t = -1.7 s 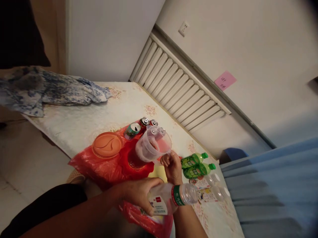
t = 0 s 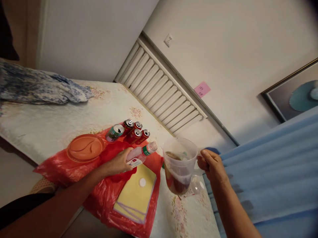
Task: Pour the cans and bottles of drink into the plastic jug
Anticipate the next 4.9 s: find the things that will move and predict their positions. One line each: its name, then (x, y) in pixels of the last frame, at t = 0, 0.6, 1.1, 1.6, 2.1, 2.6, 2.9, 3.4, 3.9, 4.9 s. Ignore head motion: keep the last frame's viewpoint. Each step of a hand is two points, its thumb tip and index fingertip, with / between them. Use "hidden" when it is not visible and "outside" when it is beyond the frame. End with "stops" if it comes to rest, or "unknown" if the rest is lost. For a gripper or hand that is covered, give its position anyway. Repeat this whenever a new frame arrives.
clear plastic jug with handle: (179, 165) (177, 164) (178, 164) (179, 164) (179, 164) (179, 165) (179, 165) (174, 167) (165, 163) (134, 148)
clear water bottle with green and white label: (139, 155) (139, 156) (139, 157) (138, 156) (138, 157) (138, 157) (139, 157) (139, 157) (134, 144) (113, 129)
left hand: (133, 166)/(135, 153) (132, 166)/(135, 152) (131, 166)/(136, 153) (131, 166)/(135, 154) (131, 166)/(136, 153) (131, 166)/(135, 154) (130, 166)/(135, 154) (131, 166)/(135, 154) (130, 157)/(131, 144) (118, 140)/(109, 128)
right hand: (202, 150)/(206, 162) (195, 145)/(201, 156) (194, 143)/(199, 154) (194, 143)/(199, 154) (194, 143)/(199, 154) (194, 143)/(198, 154) (193, 144)/(197, 154) (192, 148)/(197, 159) (192, 150)/(194, 162) (157, 149)/(152, 159)

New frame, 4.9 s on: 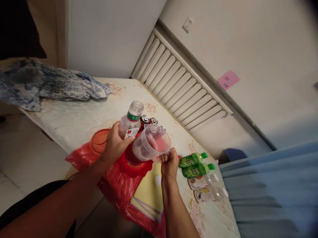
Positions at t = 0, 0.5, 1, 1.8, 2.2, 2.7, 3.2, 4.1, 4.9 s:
clear water bottle with green and white label: (129, 124) (131, 133) (167, 189) (173, 185) (172, 185) (173, 184) (173, 184) (174, 186) (222, 225)
white bottle cap: (158, 180) (159, 180) (171, 180) (197, 181) (194, 179) (193, 178) (192, 178) (274, 234) (274, 234)
left hand: (134, 135)/(126, 123) (134, 148)/(124, 131) (156, 203)/(162, 178) (161, 195)/(166, 174) (160, 195)/(165, 174) (160, 195)/(165, 174) (160, 195)/(166, 174) (163, 199)/(170, 177) (153, 189)/(157, 189)
right hand: (174, 147)/(169, 157) (158, 182)/(162, 173) (167, 181)/(168, 183) (196, 186)/(194, 177) (192, 180)/(193, 180) (199, 185)/(196, 169) (198, 184)/(198, 169) (172, 195)/(175, 183) (225, 229)/(224, 224)

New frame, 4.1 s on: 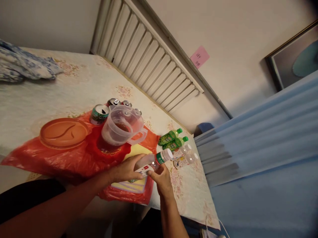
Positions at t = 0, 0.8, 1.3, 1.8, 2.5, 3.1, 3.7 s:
clear water bottle with green and white label: (151, 163) (195, 182) (201, 181) (199, 170) (194, 167) stops
left hand: (142, 176)/(148, 156) (133, 171)/(137, 170) (134, 170)/(134, 170) (133, 169)/(134, 167) stops
right hand: (148, 171)/(152, 160) (193, 183)/(193, 180) (199, 180)/(200, 181) (196, 169)/(197, 168) (184, 172)/(186, 171) stops

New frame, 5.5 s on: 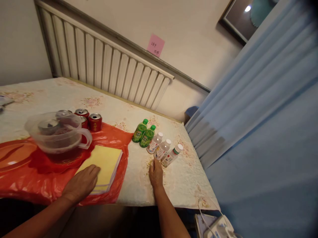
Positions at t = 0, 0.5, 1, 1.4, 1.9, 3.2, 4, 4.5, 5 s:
right hand: (153, 166)/(152, 160) (153, 165)/(153, 159) (152, 165)/(152, 159) (146, 161)/(145, 154) (146, 159)/(147, 152) (134, 150)/(133, 144) (138, 158)/(137, 151) (167, 170)/(169, 168) (165, 165)/(169, 161)

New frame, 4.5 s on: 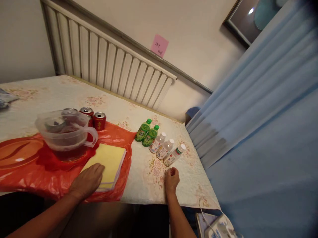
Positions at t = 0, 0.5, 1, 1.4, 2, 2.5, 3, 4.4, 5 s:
red drink can: (100, 121) (100, 121) (100, 121) (100, 121) (100, 121) (100, 119) (112, 124) (100, 163) (96, 163)
left hand: (100, 173)/(104, 172) (101, 173)/(104, 172) (99, 173)/(103, 172) (98, 174)/(103, 174) (107, 166)/(105, 168) (97, 180)/(102, 174) (99, 171)/(106, 165) (91, 177)/(101, 157) (81, 178)/(96, 157)
right hand: (169, 170)/(171, 167) (167, 164)/(171, 161) (167, 165)/(171, 162) (165, 176)/(167, 173) (123, 144)/(125, 139) (94, 123)/(96, 113) (106, 127)/(108, 117) (97, 171)/(94, 150) (103, 137)/(110, 132)

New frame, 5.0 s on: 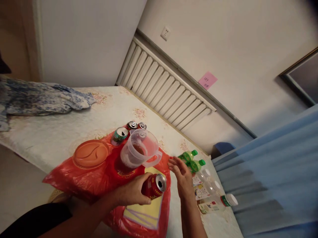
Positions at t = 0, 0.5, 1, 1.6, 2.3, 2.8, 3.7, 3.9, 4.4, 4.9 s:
clear plastic jug with handle: (138, 151) (138, 150) (147, 145) (171, 158) (174, 177) (171, 175) stops
red drink can: (154, 186) (149, 188) (148, 191) (143, 167) (142, 161) stops
left hand: (148, 203)/(157, 180) (141, 205)/(151, 182) (139, 210)/(151, 184) (138, 182)/(145, 162) (137, 172)/(143, 154) stops
right hand: (174, 164)/(173, 157) (156, 153)/(154, 162) (167, 143)/(170, 153) (194, 149)/(199, 161) (193, 163)/(200, 172) (187, 160)/(195, 168) (182, 158)/(192, 165) stops

